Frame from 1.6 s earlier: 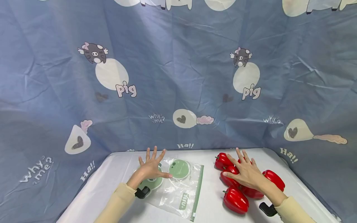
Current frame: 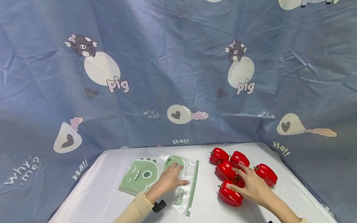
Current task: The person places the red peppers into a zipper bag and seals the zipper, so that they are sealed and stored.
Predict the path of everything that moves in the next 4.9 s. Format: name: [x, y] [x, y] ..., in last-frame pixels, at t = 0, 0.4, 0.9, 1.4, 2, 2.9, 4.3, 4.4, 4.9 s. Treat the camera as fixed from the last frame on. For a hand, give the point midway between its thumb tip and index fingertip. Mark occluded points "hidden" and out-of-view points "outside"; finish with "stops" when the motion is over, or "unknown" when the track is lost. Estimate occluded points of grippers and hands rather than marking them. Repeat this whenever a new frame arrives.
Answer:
clear zipper bag with green dinosaur print: [161, 181] [161, 181] [161, 181] [160, 181] [159, 177] [156, 171] [159, 175] stops
red bell pepper: [230, 194] [230, 194] [230, 194] [230, 194] [228, 193] [228, 193] [227, 190] [227, 189] [226, 185]
left hand: [182, 175] [185, 179] [190, 189] [189, 192] [183, 190] [178, 178] stops
right hand: [227, 177] [228, 183] [229, 186] [229, 193] [227, 195] [228, 196] [227, 192] [227, 191] [225, 185]

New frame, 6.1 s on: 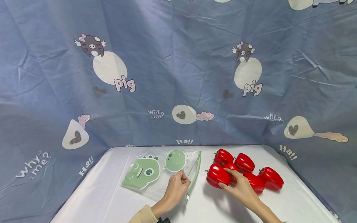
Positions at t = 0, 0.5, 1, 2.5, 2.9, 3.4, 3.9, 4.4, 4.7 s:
red bell pepper: [219, 177] [211, 175] [204, 177] [201, 186] [200, 186] [199, 186] [198, 185] [195, 185] [193, 184]
right hand: [218, 176] [210, 174] [203, 177] [200, 186] [199, 184] [200, 185] [198, 185] [196, 184] [195, 183]

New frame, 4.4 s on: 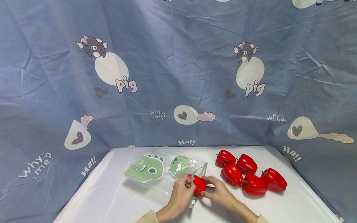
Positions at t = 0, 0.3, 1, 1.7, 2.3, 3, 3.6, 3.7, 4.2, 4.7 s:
clear zipper bag with green dinosaur print: [166, 175] [166, 176] [163, 178] [160, 180] stops
red bell pepper: [196, 186] [195, 185] [190, 184] [184, 182] [181, 182] stops
right hand: [197, 185] [197, 184] [191, 184] [187, 183] [185, 184] [185, 184] [194, 181] [196, 181] [203, 184] [212, 183]

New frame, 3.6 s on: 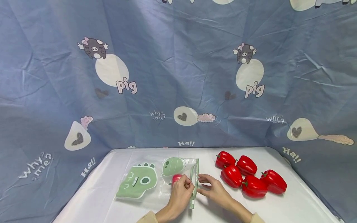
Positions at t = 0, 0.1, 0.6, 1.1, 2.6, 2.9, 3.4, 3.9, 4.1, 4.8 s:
right hand: [194, 182] [195, 183] [203, 185] [212, 185] [246, 177] [249, 177] [250, 178] [251, 180] [252, 181] [252, 185]

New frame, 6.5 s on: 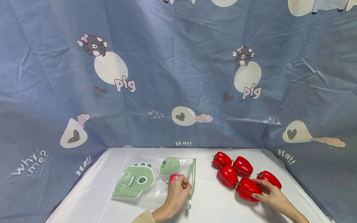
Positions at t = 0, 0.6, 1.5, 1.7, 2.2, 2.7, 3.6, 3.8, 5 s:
red bell pepper: [249, 190] [246, 187] [236, 183] [232, 182] [224, 182] [215, 183] [207, 184] [204, 184] [199, 188]
right hand: [248, 187] [244, 184] [234, 180] [230, 179] [222, 179] [213, 179] [205, 181] [203, 181] [197, 185]

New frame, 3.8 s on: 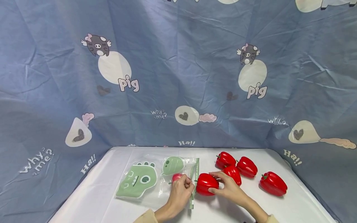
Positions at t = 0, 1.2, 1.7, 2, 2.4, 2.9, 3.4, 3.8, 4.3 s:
red bell pepper: [179, 181] [179, 181] [179, 181] [179, 181] [175, 181] [172, 180] [171, 181] [169, 181] [166, 181]
red bell pepper: [208, 185] [202, 188] [201, 188] [200, 188] [198, 187] [195, 188] [194, 187] [192, 187] [188, 186]
right hand: [206, 181] [200, 185] [199, 185] [199, 185] [195, 184] [193, 184] [194, 184] [192, 184] [189, 184]

